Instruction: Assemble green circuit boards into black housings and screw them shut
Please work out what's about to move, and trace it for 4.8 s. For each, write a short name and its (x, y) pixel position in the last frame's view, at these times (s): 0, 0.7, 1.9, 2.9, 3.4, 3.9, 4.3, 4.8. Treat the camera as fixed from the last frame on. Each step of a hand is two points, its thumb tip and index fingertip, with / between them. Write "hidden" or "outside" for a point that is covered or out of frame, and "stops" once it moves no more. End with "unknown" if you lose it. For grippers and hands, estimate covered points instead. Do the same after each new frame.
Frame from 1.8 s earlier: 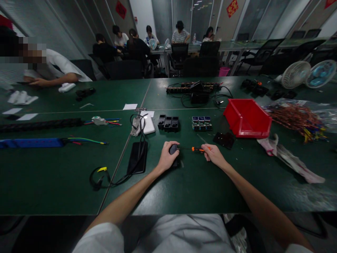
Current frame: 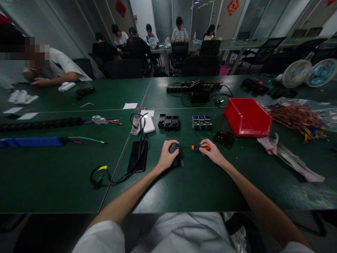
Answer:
black plastic housing: (174, 150) (175, 150) (175, 149) (177, 145) stops
orange and black screwdriver: (199, 147) (199, 148) (200, 146) (200, 142) stops
left hand: (177, 150)/(179, 144) (177, 150)/(179, 144) (178, 149)/(180, 143) (180, 145)/(182, 139) stops
right hand: (201, 147)/(201, 148) (202, 144)/(203, 152) (201, 145)/(201, 146) (203, 138)/(200, 137) (202, 141)/(203, 140) (202, 136)/(199, 139) (201, 139)/(202, 137) (201, 139)/(200, 140)

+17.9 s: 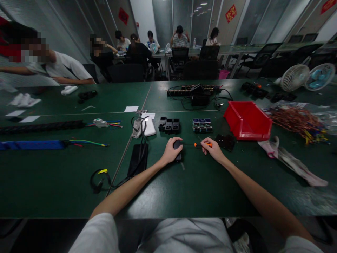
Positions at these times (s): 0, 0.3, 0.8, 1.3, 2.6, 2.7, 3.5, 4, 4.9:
black plastic housing: (178, 146) (177, 147) (178, 146) (178, 146) (184, 151) (184, 151) (186, 151) (190, 151) (183, 146)
left hand: (181, 146)/(182, 141) (181, 146)/(182, 141) (181, 146)/(182, 140) (181, 146)/(182, 141) (186, 157)/(184, 142) (186, 157)/(185, 142) (186, 159)/(186, 143) (188, 159)/(189, 143) (186, 151)/(180, 140)
right hand: (202, 144)/(203, 144) (202, 147)/(202, 143) (203, 144)/(202, 145) (204, 142)/(204, 143) (198, 150)/(198, 149) (199, 150)/(198, 148) (197, 153)/(195, 146) (194, 157)/(194, 146) (195, 151)/(196, 139)

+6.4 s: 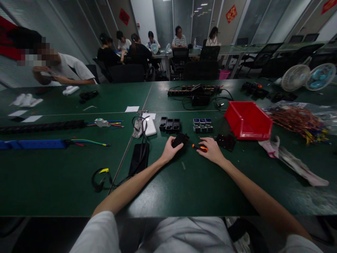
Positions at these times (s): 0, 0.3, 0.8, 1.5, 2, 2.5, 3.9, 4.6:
orange and black screwdriver: (199, 148) (204, 141) (202, 143) stops
left hand: (183, 145)/(179, 141) (181, 144)/(173, 134) (181, 144)/(175, 134) stops
right hand: (198, 151)/(198, 144) (202, 145)/(203, 142) (202, 146)/(202, 143) (201, 148)/(200, 144) (202, 147)/(200, 143) (202, 144)/(202, 148) (203, 143)/(203, 145) (203, 147)/(204, 142)

